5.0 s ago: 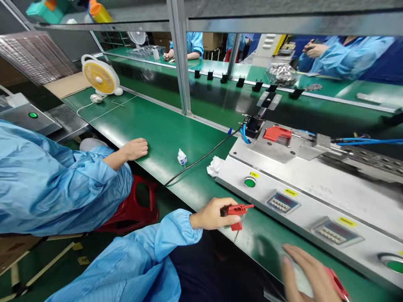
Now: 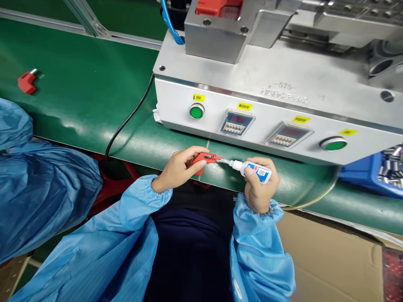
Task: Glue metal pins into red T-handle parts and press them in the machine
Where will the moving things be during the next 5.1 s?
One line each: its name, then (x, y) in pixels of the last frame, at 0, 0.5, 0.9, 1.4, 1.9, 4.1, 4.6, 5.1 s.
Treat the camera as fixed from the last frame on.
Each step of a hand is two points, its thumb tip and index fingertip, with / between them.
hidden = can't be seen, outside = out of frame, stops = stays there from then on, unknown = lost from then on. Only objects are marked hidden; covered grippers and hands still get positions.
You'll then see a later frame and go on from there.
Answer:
red plastic T-handle part: (203, 159) (203, 159) (203, 159) (203, 160) (203, 160) (212, 168) (210, 167) (212, 163)
small white glue bottle: (253, 170) (253, 171) (254, 172) (253, 171) (252, 171) (263, 177) stops
left hand: (206, 161)/(208, 153) (205, 161)/(208, 154) (205, 162)/(208, 153) (205, 162)/(209, 153) (206, 162)/(209, 154) (211, 167)/(216, 162) (212, 166)/(216, 161) (215, 161)/(219, 156)
right hand: (245, 165)/(246, 161) (244, 165)/(246, 161) (243, 165)/(246, 161) (243, 165)/(245, 162) (243, 165)/(245, 162) outside unknown

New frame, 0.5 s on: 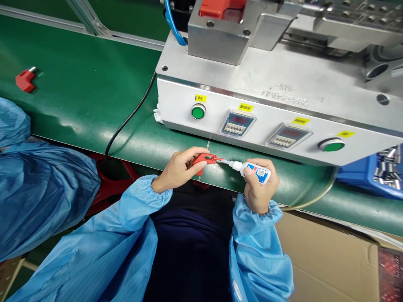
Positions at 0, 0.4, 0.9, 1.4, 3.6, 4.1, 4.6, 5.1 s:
red plastic T-handle part: (203, 159) (203, 159) (203, 160) (203, 161) (212, 169) (210, 167) (212, 163) (214, 161)
small white glue bottle: (253, 171) (254, 172) (253, 172) (252, 172) (262, 177) stops
left hand: (206, 162)/(208, 154) (206, 162)/(208, 154) (205, 162)/(209, 153) (206, 162)/(209, 154) (211, 167)/(216, 162) (212, 167)/(216, 161) (215, 161)/(219, 156) (213, 164)/(220, 157)
right hand: (244, 165)/(246, 162) (243, 165)/(245, 162) (243, 165)/(245, 162) (243, 165)/(245, 163) outside unknown

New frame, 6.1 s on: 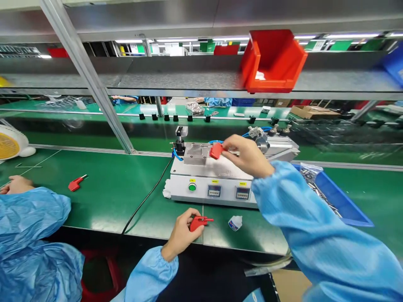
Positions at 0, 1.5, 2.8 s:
red plastic T-handle part: (198, 222) (196, 149) (196, 149)
red plastic T-handle part: (217, 150) (232, 174) (238, 171)
left hand: (201, 227)/(199, 219) (190, 190)/(192, 188) (232, 176)/(236, 170)
right hand: (222, 151)/(220, 151) (266, 199)/(267, 203) (237, 210)/(244, 219)

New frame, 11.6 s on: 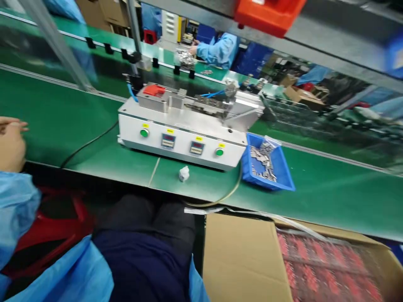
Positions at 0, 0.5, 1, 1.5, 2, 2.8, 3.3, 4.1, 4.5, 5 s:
red plastic T-handle part: hidden (203, 220) (154, 195) (147, 183) (159, 162) (156, 161) (156, 163) stops
small white glue bottle: (184, 174) (184, 174) (184, 174) (184, 174) (185, 169) (187, 165) (190, 165) (188, 165) (187, 165) (187, 161)

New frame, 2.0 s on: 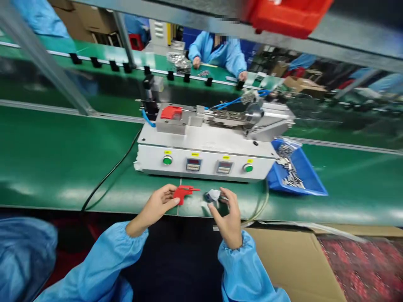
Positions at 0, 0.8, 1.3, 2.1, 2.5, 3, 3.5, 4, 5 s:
red plastic T-handle part: (183, 193) (178, 191) (179, 194) (179, 194) (179, 195) (180, 196) (179, 203) (180, 202) (186, 196)
small white glue bottle: (212, 196) (216, 193) (218, 193) (216, 193) (215, 193) (217, 191) (221, 197) stops
left hand: (182, 197)/(179, 193) (177, 195)/(179, 184) (178, 198)/(181, 186) (178, 198)/(180, 187) (178, 198)/(180, 187) (178, 199)/(180, 189) (178, 203)/(178, 192) (179, 203)/(180, 192) (185, 198)/(187, 188)
right hand: (211, 201)/(218, 189) (213, 192)/(213, 185) (215, 189)/(212, 187) (211, 189)/(210, 188) (210, 190)/(210, 188) (214, 194)/(214, 189) (228, 205)/(230, 190) (275, 177)/(281, 175) (277, 144)/(275, 145)

